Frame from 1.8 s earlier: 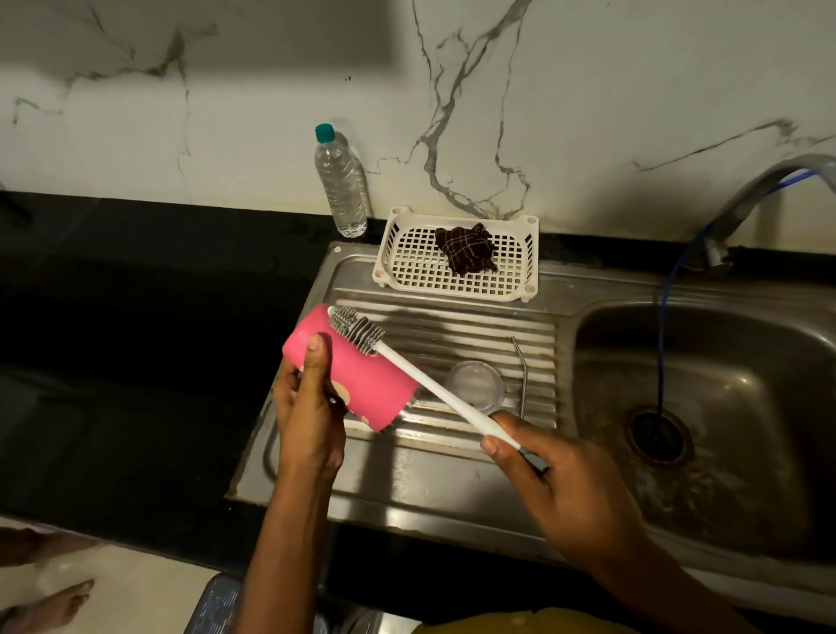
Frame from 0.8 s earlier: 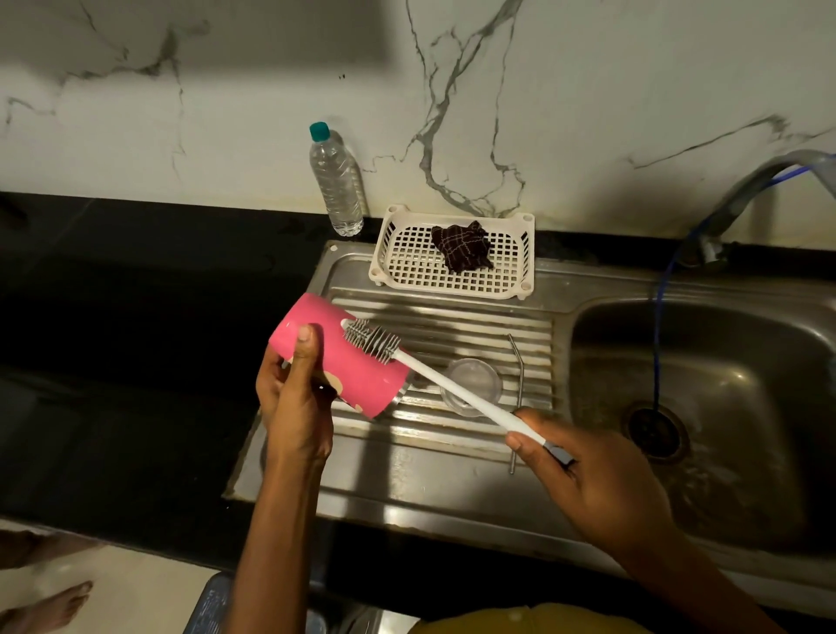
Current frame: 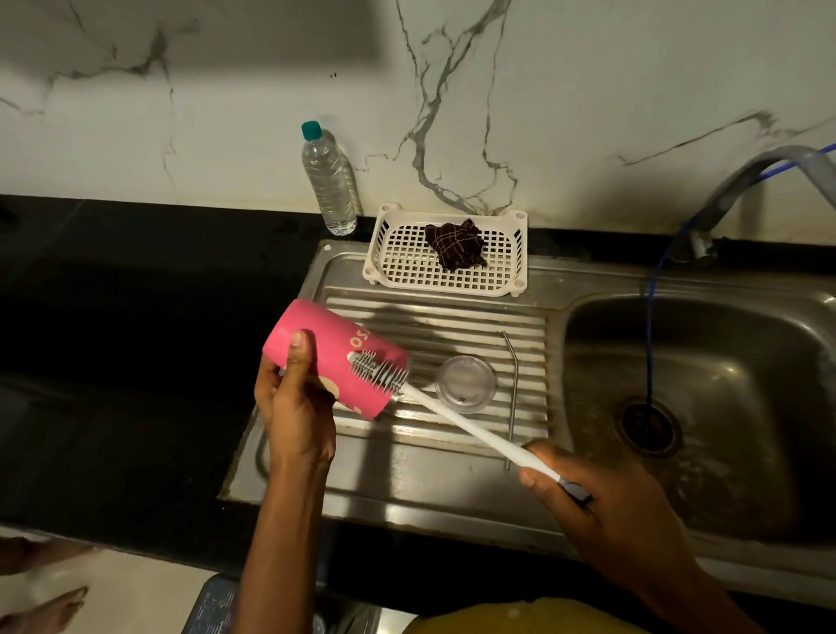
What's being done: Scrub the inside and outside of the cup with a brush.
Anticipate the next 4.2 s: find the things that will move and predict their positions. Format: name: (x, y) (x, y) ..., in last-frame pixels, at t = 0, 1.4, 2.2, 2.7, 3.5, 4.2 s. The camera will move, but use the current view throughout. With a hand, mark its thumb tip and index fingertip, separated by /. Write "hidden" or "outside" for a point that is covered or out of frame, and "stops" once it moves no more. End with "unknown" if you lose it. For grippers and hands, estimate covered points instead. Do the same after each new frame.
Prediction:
pink cartoon bear tumbler: (336, 358) (331, 366) (337, 369) (344, 374) (368, 371) (351, 369)
white and grey bottle brush: (481, 433) (485, 409) (476, 413) (471, 408) (469, 392) (458, 392)
left hand: (310, 332)/(305, 325) (297, 345)/(309, 332) (313, 351)/(324, 333) (307, 345)/(325, 334) (338, 335)/(337, 332) (323, 332)/(310, 327)
right hand: (537, 487)/(515, 455) (530, 444)/(509, 427) (516, 454)/(498, 426) (511, 448)/(492, 424) (506, 432)/(488, 409) (500, 437)/(483, 401)

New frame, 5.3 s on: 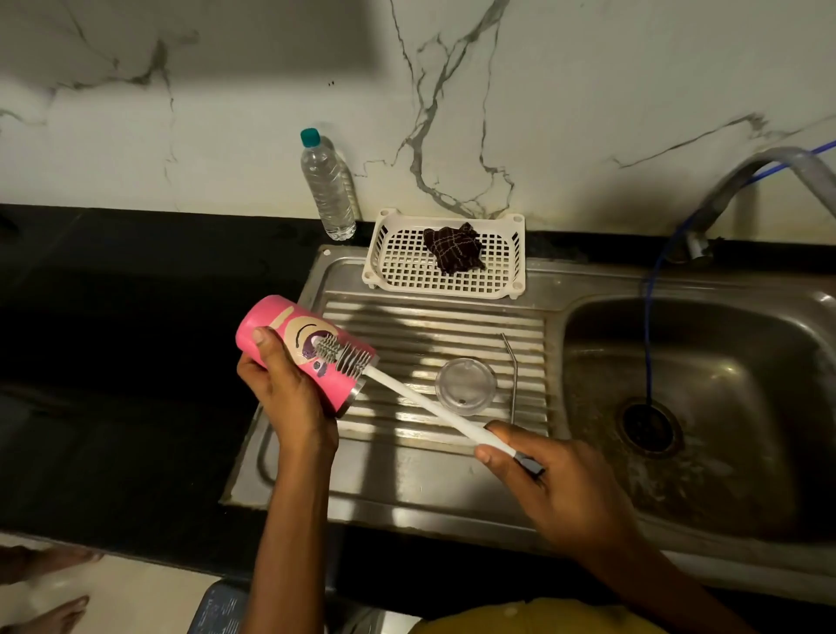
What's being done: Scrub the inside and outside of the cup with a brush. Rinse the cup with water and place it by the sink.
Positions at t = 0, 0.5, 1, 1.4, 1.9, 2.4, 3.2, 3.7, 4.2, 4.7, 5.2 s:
pink cartoon bear tumbler: (306, 352) (303, 349) (340, 356) (382, 367) (427, 372) (425, 366) (559, 365) (794, 389) outside outside (824, 352)
white and grey bottle brush: (447, 414) (463, 426) (463, 398) (495, 373) (558, 380) (561, 357) outside outside outside outside outside
left hand: (264, 333)/(262, 335) (260, 333)/(260, 334) (302, 324)/(303, 327) (345, 312)/(366, 325) (413, 311)/(424, 334) (403, 312)/(421, 329) (580, 333)/(545, 333) outside/(765, 336) outside outside outside/(792, 304)
right hand: (487, 451)/(476, 413) (510, 462)/(493, 440) (500, 431)/(486, 397) (535, 399)/(524, 400) (613, 399)/(588, 377) (602, 375)/(580, 354) outside/(748, 408) outside outside outside outside

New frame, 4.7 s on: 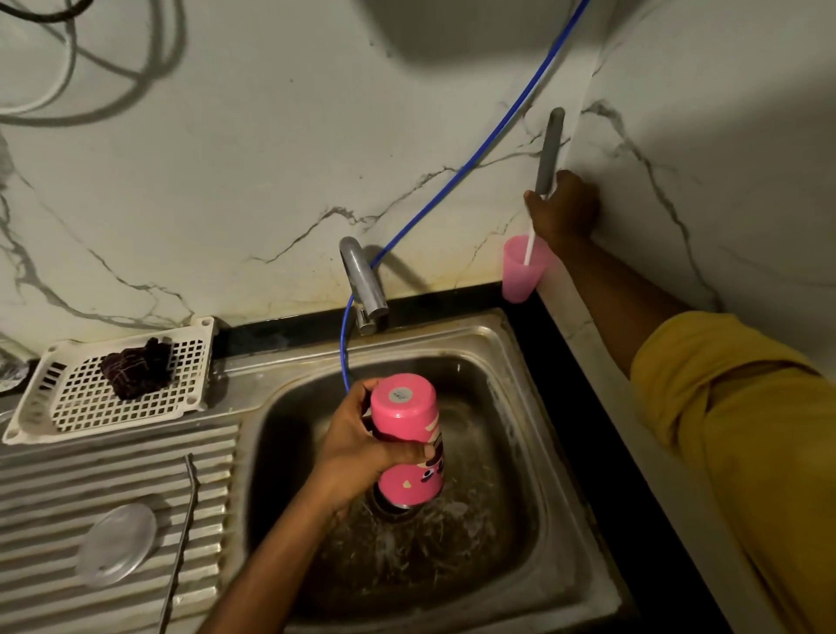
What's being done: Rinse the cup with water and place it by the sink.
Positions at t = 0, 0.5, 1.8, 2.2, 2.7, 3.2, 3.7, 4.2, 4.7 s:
pink cartoon bear tumbler: (408, 441) (382, 424) (384, 379) (383, 372) (405, 379) (387, 372) (363, 368) (389, 374) (391, 377)
metal tap handle: (366, 319) (366, 319) (353, 313) stops
left hand: (433, 459)/(396, 391) (402, 443)/(371, 378) (404, 391)/(371, 344) (404, 389)/(371, 340) (414, 373)/(375, 343) (354, 386)/(344, 377) (394, 407)/(355, 354) (410, 412)/(381, 357) (351, 419)/(345, 384)
right hand: (529, 190)/(557, 180) (558, 194)/(564, 190) (381, 311)/(380, 293) (369, 309)/(369, 288) (409, 359)/(404, 368) (388, 395)/(391, 341) (345, 375)/(349, 332) (370, 404)/(380, 339) (387, 408)/(378, 348)

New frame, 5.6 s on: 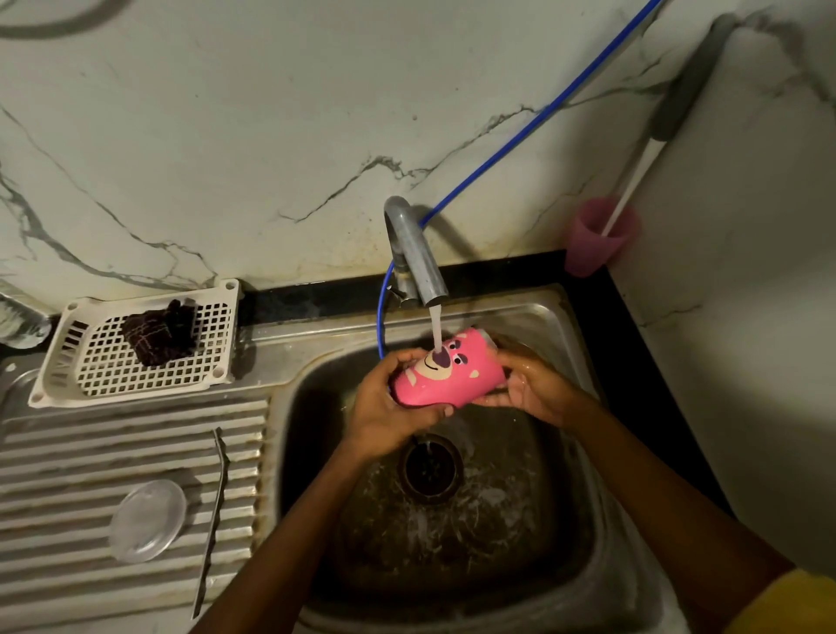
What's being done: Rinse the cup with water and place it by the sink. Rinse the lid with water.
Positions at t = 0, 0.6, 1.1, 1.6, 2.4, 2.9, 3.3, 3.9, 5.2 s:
pink cartoon bear tumbler: (449, 370) (452, 364) (428, 385) (403, 450) (228, 437) (21, 506) (14, 512) (2, 522) (2, 522)
clear round plastic lid: (148, 520) (148, 520) (148, 520) (148, 520) (148, 520) (148, 520) (148, 520) (138, 524) (419, 438)
left hand: (452, 412)/(422, 354) (467, 376)/(445, 325) (445, 408)/(432, 334) (429, 492)/(390, 401) outside outside/(0, 626) outside outside/(2, 633) (399, 438)/(396, 417)

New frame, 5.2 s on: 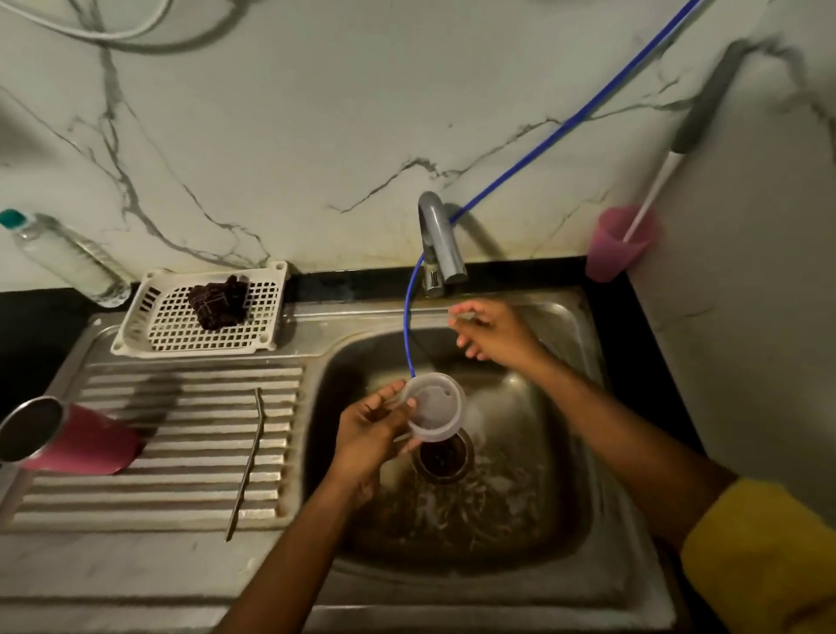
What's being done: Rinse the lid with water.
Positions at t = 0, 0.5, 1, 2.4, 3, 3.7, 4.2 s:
clear round plastic lid: (432, 407) (447, 353) (460, 346) (464, 349) (463, 347) (472, 348) (466, 346)
left hand: (414, 401)/(413, 384) (428, 340)/(426, 334) (448, 341)/(438, 325) (471, 361)/(463, 326) (445, 363)/(437, 337) (440, 360)/(444, 354) (454, 365)/(460, 343)
right hand: (450, 320)/(449, 317) (422, 286)/(426, 282) (414, 285)/(419, 283) (492, 344)/(482, 337) (466, 355)/(470, 327) (480, 342)/(468, 316) (478, 329)/(475, 323)

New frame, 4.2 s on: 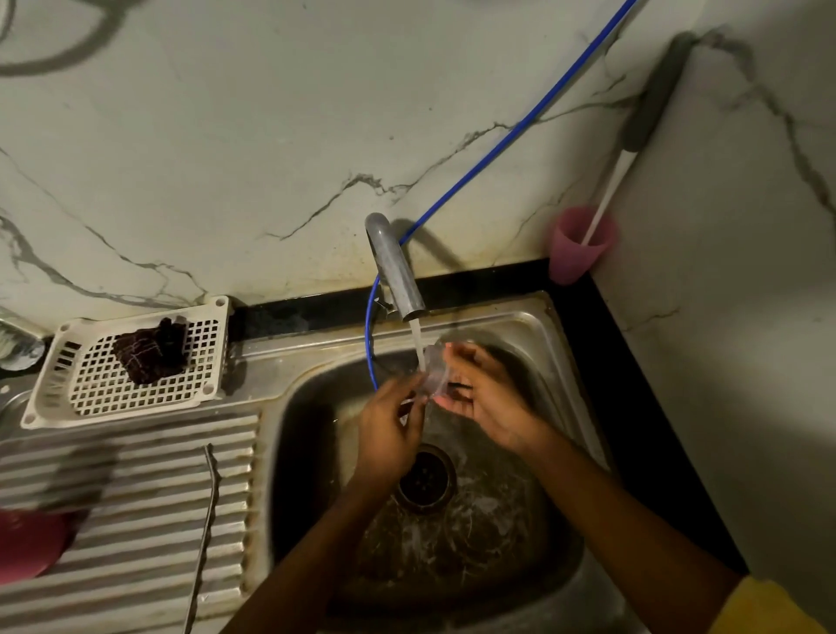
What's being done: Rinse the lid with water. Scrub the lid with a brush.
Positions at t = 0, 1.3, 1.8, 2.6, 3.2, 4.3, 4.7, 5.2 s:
white and grey bottle brush: (626, 157) (626, 157) (626, 157) (626, 157) (626, 157) (625, 148) (625, 138) (747, 197)
clear round plastic lid: (435, 373) (435, 376) (424, 425) (441, 438) (452, 449) (407, 430) (388, 446) (399, 457)
left hand: (424, 397)/(429, 373) (413, 368)/(427, 369) (429, 436)/(429, 407) (411, 442)/(427, 446) (456, 458)/(449, 431) (395, 431)/(414, 406) (363, 431)/(402, 422) (380, 440)/(402, 422)
right hand: (446, 356)/(442, 348) (388, 312)/(383, 311) (417, 367)/(409, 355) (428, 479)/(431, 391) (439, 486)/(440, 397) (614, 119)/(657, 115) (628, 122)/(641, 121) (743, 197)/(753, 178)

